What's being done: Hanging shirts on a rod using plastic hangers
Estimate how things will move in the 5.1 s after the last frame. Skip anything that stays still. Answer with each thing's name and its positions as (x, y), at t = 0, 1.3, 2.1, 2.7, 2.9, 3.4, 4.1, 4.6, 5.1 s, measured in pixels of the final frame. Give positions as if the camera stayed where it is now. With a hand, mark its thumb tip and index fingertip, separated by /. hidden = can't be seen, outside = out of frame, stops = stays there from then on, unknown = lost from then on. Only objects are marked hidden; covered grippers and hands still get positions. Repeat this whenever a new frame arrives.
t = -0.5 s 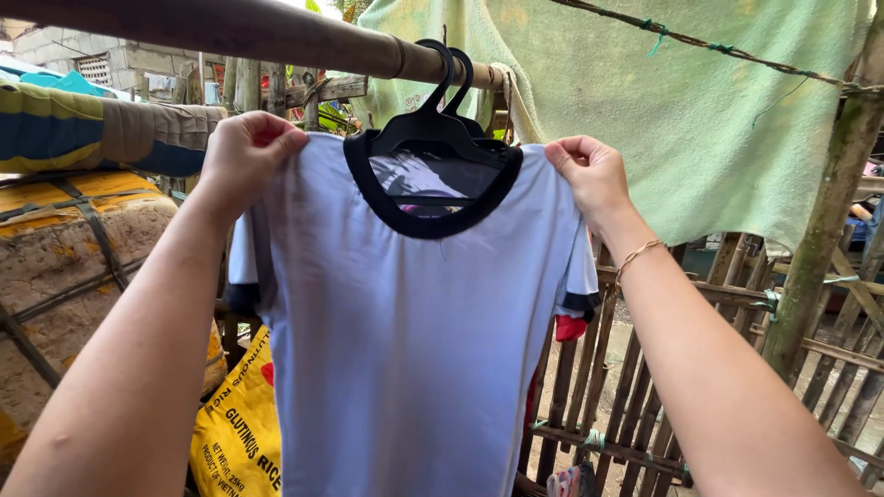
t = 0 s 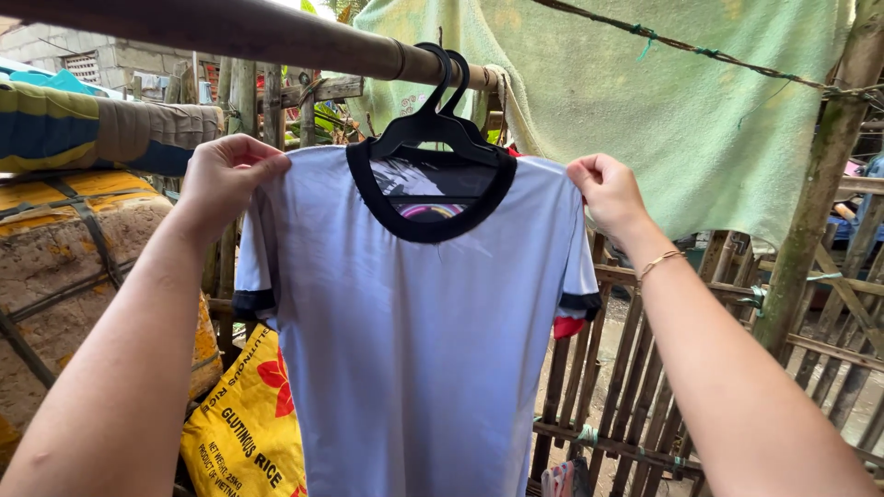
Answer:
light blue T-shirt with black trim: (418, 334) (421, 329) (424, 321) (415, 330) (406, 330) (421, 335) (445, 335) (439, 330) (432, 333)
left hand: (294, 162)/(285, 154) (297, 279)/(273, 269) (273, 309)/(284, 315) (267, 304)/(275, 312) (256, 301)/(250, 294) (258, 178)/(264, 167) (314, 190)/(314, 168) (310, 185)/(318, 161) (324, 198)/(320, 151)
right hand: (568, 161)/(569, 166) (545, 261)/(553, 254) (571, 305)/(569, 306) (556, 308)/(555, 323) (574, 310)/(592, 286) (585, 179)/(575, 172) (577, 160)/(573, 161) (573, 169)/(572, 163) (547, 190)/(555, 166)

